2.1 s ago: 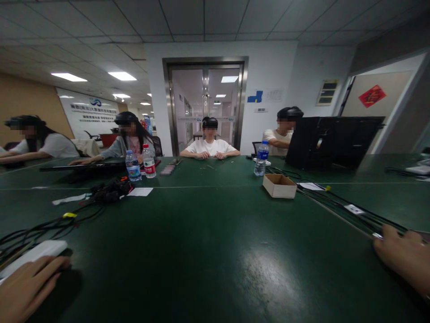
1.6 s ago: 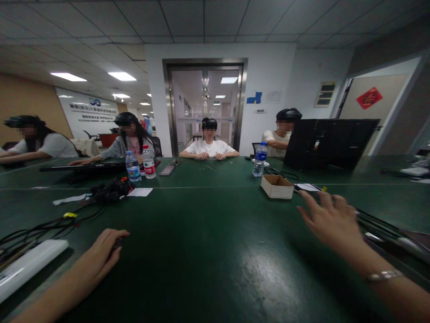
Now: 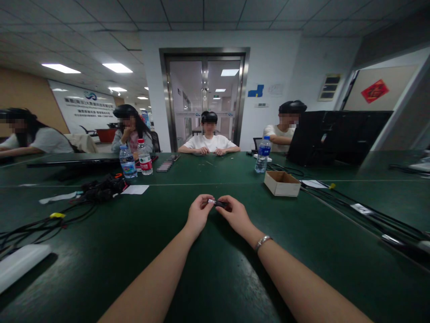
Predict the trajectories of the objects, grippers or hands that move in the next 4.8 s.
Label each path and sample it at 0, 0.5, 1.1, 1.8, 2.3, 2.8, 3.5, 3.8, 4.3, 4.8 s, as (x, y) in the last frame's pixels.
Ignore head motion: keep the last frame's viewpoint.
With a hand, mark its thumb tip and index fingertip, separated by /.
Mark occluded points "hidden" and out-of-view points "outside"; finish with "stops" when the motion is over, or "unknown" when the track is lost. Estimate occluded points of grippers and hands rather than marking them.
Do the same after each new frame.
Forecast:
left hand: (214, 202)/(213, 198) (215, 203)/(214, 200) (213, 202)/(212, 204) (213, 203)/(213, 199) (212, 200)/(210, 205) (210, 196)/(208, 209) (210, 195)/(208, 209) (214, 203)/(213, 201) (212, 200)/(211, 206) (214, 206)/(213, 202)

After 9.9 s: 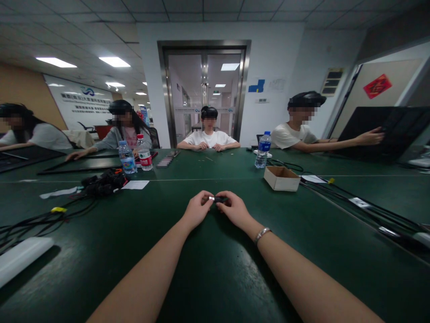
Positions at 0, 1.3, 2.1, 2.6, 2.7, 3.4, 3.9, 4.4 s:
left hand: (214, 200)/(214, 199) (211, 200)/(212, 191) (213, 200)/(213, 190) (213, 195)/(212, 200) (213, 195)/(211, 201) (212, 197)/(214, 195) (213, 196)/(212, 195) (213, 189)/(214, 192)
right hand: (218, 205)/(216, 198) (217, 204)/(215, 197) (217, 204)/(216, 197) (216, 205)/(215, 198) (216, 205)/(215, 198) (216, 204)/(215, 198) (216, 204)/(215, 197) (210, 201)/(215, 192)

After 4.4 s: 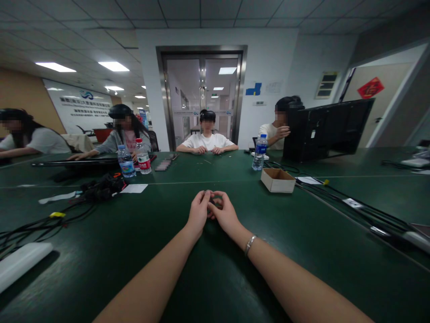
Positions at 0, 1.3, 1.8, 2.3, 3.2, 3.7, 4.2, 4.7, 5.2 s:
black connector with silver metal tip: (214, 200) hidden hidden (42, 263) stops
black connector with silver metal tip: (383, 233) (359, 226) (294, 223) (239, 217) (226, 211) (217, 213) stops
right hand: (207, 204)/(212, 195) (356, 225)/(349, 225) (291, 223)/(285, 222) (239, 219)/(231, 213) (230, 221)/(223, 211) (217, 220)/(216, 211) (217, 217)/(214, 211) stops

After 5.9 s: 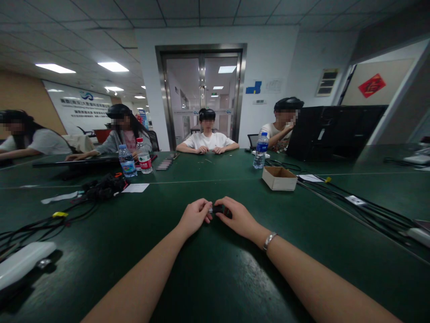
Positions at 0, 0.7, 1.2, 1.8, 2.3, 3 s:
left hand: (212, 203)/(212, 210) (214, 210)/(213, 204) (214, 208)/(213, 207) (214, 208)/(213, 205) (212, 206)/(212, 204) (212, 205)/(210, 199)

